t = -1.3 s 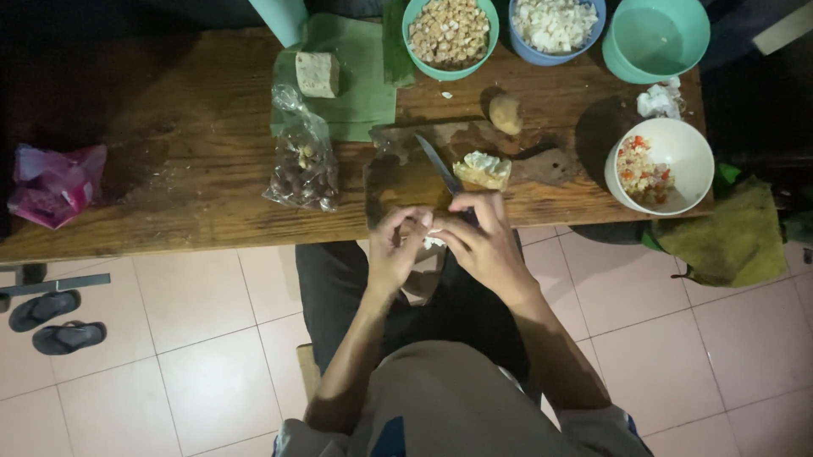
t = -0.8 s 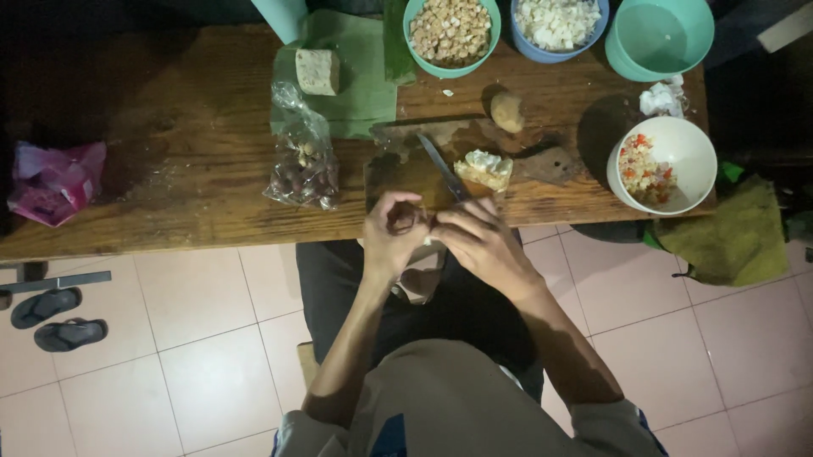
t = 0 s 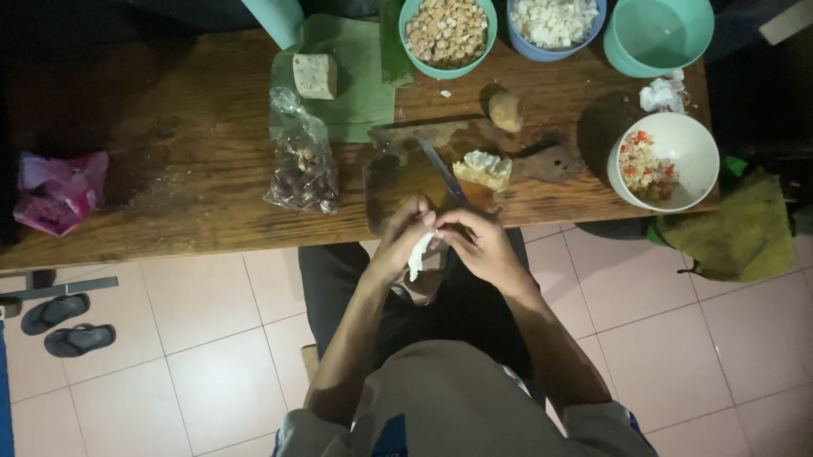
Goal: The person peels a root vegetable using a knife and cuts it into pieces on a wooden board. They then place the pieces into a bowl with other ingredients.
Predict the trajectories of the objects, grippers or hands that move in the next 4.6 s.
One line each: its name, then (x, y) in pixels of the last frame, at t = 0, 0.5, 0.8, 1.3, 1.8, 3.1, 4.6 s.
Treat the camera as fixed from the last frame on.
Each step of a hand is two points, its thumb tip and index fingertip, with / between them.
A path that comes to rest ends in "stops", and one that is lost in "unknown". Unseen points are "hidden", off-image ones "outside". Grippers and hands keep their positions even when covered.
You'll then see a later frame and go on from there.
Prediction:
knife with purple handle: (447, 178) (447, 178) (447, 178) (447, 178) (447, 178) (453, 181) (485, 203)
large white mushroom piece: (419, 254) (424, 247) (424, 242) (440, 235) (421, 228) (401, 171) (398, 175)
thin white mushroom strip: hidden hidden hidden hidden (442, 235) (457, 205) (439, 162)
left hand: (428, 218)/(430, 216) (424, 202)/(431, 223) (424, 199)/(428, 225) (437, 224)/(435, 214) (396, 199)/(406, 198) (422, 219)/(436, 186) (428, 230)/(437, 214)
right hand: (440, 233)/(436, 221) (429, 250)/(434, 230) (435, 249)/(434, 230) (454, 238)/(450, 226) (449, 227)/(445, 224) (464, 209)/(468, 195) (487, 226)/(492, 185)

